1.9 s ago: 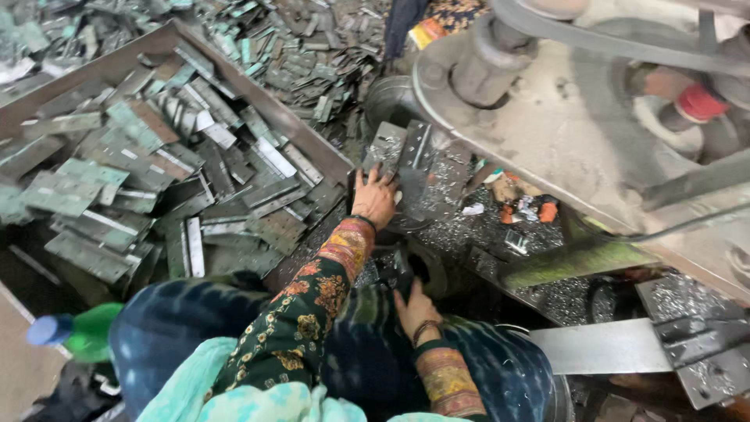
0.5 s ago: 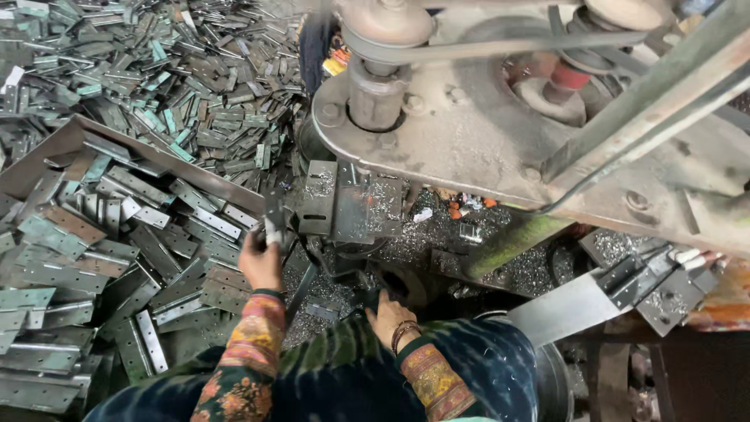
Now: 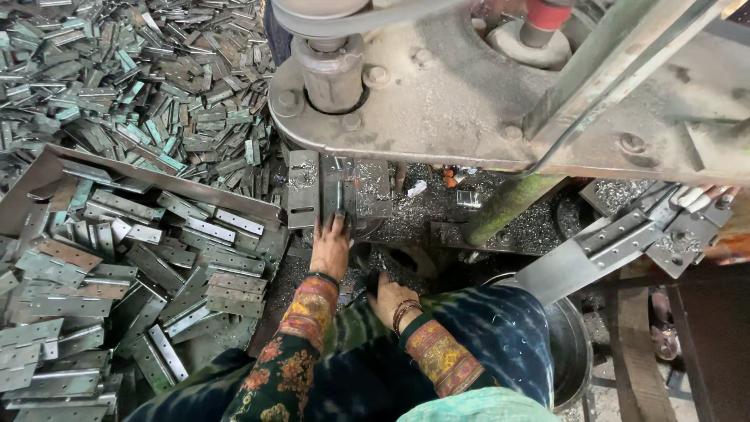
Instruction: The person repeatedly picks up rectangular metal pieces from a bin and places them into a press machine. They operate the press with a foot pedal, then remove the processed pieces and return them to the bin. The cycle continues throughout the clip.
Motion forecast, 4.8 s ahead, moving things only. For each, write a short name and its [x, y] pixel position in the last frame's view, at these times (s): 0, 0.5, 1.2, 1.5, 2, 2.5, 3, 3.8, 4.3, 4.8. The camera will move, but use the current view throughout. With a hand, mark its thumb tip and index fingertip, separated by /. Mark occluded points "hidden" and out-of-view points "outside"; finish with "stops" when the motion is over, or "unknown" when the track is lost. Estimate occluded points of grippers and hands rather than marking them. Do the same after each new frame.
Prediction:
steel hinge with holes: [339, 196] [337, 188] [334, 180] [333, 190] [331, 178] [331, 176] [330, 203] [364, 227] [334, 207] [338, 192]
black machine lever handle: [373, 282] [377, 290] [373, 287] [368, 298] [363, 282] [366, 293] [360, 277] [374, 282] [377, 286] [380, 291]
left hand: [350, 240]/[348, 220] [340, 228]/[333, 216] [330, 215]/[331, 206] [327, 214]/[329, 203] [324, 193]/[323, 185] [322, 192]/[322, 183] [324, 250]/[323, 232] [330, 237]/[328, 228] [340, 255]/[330, 228] [341, 230]/[334, 217]
right hand: [367, 295]/[385, 275] [373, 304]/[389, 279] [372, 301]/[387, 276] [367, 309]/[381, 280] [362, 301]/[376, 281] [366, 305]/[379, 281] [360, 291]/[374, 265] [377, 240]/[380, 230] [350, 245]/[340, 224] [373, 304]/[390, 277]

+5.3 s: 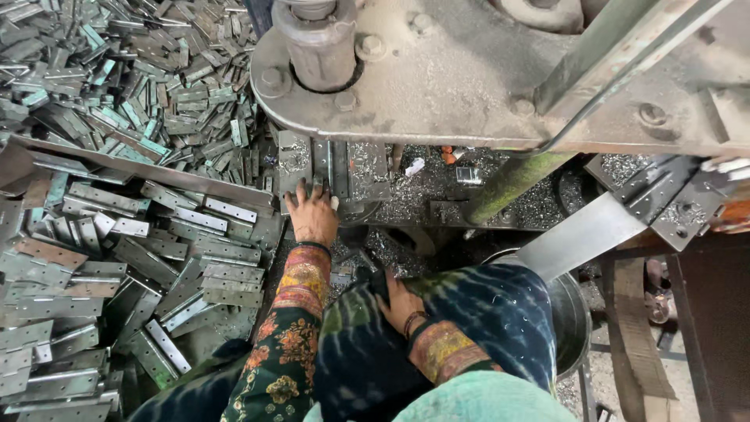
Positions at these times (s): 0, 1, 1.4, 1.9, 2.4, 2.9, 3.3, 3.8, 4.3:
steel hinge with holes: [330, 170] [336, 168] [327, 150] [327, 150] [327, 150] [327, 150] [327, 150] [327, 150] hidden
steel hinge with holes: hidden hidden hidden [238, 281] [239, 284] [237, 286] [234, 289] [229, 245] [332, 184]
black machine lever handle: [380, 284] [378, 283] [378, 285] [373, 278] [373, 277] [374, 276] [372, 276] [372, 271] [372, 269]
left hand: [332, 204]/[326, 190] [326, 184]/[327, 173] [333, 208]/[327, 195] [252, 285]/[221, 299] [250, 290]/[220, 310] [230, 300]/[211, 317] [239, 300]/[216, 319] [247, 262]/[213, 260] [339, 227]/[326, 214]

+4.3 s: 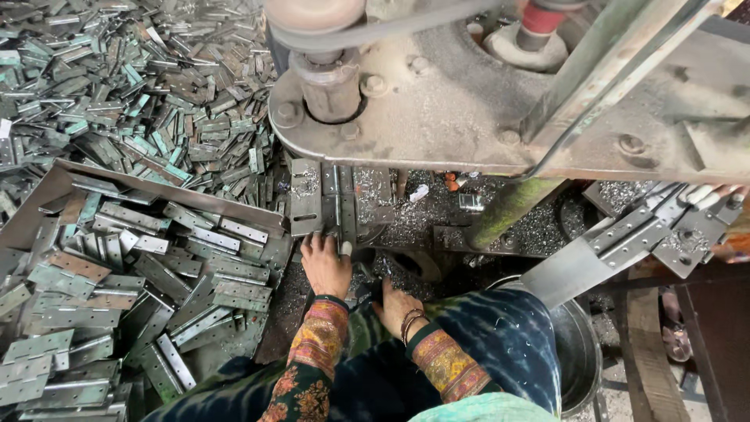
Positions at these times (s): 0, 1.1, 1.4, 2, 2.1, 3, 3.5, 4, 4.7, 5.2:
steel hinge with holes: [339, 209] [343, 209] [339, 196] [342, 196] [341, 189] [339, 204] [336, 187] [338, 226] [365, 237] [346, 218]
black machine lever handle: [375, 291] [381, 308] [382, 303] [377, 302] [379, 304] [378, 320] [375, 302] [370, 294] [378, 295] [381, 300]
left hand: [344, 249]/[332, 236] [342, 243]/[339, 227] [336, 232]/[336, 222] [337, 222]/[338, 210] [337, 219]/[339, 207] [331, 205]/[333, 198] [331, 204]/[331, 195] [332, 264]/[332, 249] [329, 249]/[333, 232] [344, 264]/[340, 243]
right hand: [375, 306]/[389, 278] [377, 315]/[391, 289] [378, 317]/[391, 285] [376, 317]/[390, 288] [377, 320]/[390, 292] [375, 321]/[389, 295] [373, 312]/[386, 285] [368, 305]/[382, 281] [381, 245]/[385, 235] [362, 261]/[352, 238]

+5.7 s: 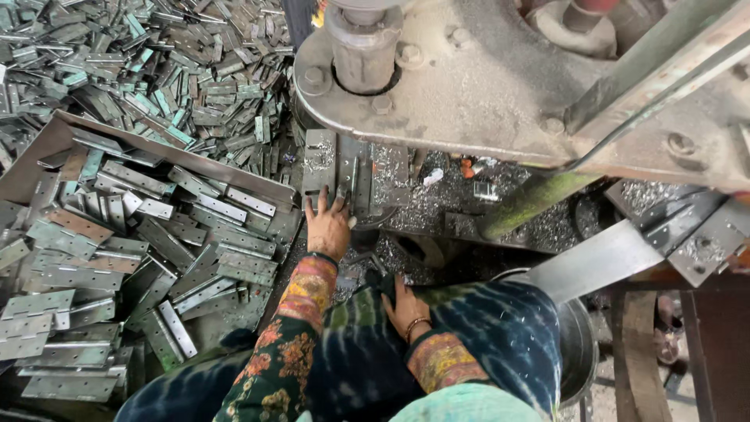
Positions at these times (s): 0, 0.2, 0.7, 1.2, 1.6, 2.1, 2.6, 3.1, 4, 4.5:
steel hinge with holes: [354, 182] [353, 183] [353, 167] [355, 169] [355, 167] [357, 162] [352, 159] [349, 148] stops
left hand: [354, 221]/[348, 204] [355, 215]/[347, 204] [349, 207]/[345, 197] [347, 207]/[345, 196] [348, 203]/[347, 193] [350, 201]/[351, 186] [348, 191]/[347, 184] [311, 226]/[303, 207] [265, 273]/[235, 279] [263, 266]/[229, 266]

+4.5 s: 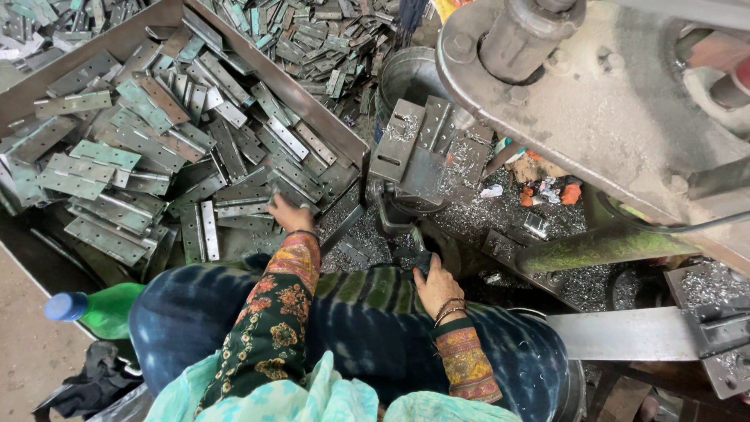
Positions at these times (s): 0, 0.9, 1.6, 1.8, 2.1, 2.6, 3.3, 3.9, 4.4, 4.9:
steel hinge with holes: [293, 193] [348, 156] [426, 164] [428, 160] [435, 150] [435, 147] [438, 143] [439, 134] [433, 142] [435, 144]
black machine lever handle: [421, 261] [417, 253] [418, 252] [417, 253] [415, 261] [416, 250] [418, 249] [418, 250] [412, 263] [410, 272]
left hand: [303, 202]/[273, 188] [351, 172]/[330, 152] [408, 214]/[410, 192] [413, 206]/[417, 186] [407, 189]/[421, 177] [408, 186]/[407, 176] [413, 183]/[416, 172] [413, 166]/[413, 158] [416, 154]/[415, 146] [414, 155]/[416, 148]

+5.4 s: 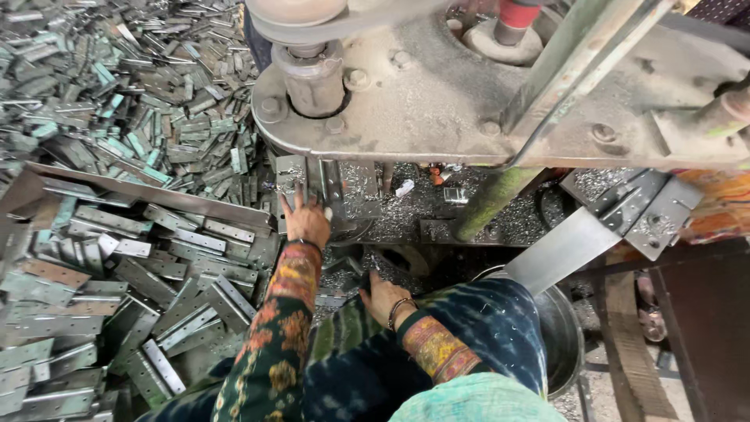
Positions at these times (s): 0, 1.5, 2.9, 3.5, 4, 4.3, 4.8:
steel hinge with holes: [325, 188] [333, 223] [330, 188] [331, 193] [331, 181] stops
black machine lever handle: [364, 281] hidden [371, 277] [377, 297] [373, 285] stops
left hand: [327, 211]/[318, 202] [321, 239]/[309, 222] [333, 223]/[327, 218] [336, 234]/[329, 210] [336, 224]/[326, 212] [334, 224]/[327, 209] [328, 218]/[324, 204]
right hand: [362, 293]/[375, 273] [351, 251]/[346, 236] [368, 293]/[384, 273] stops

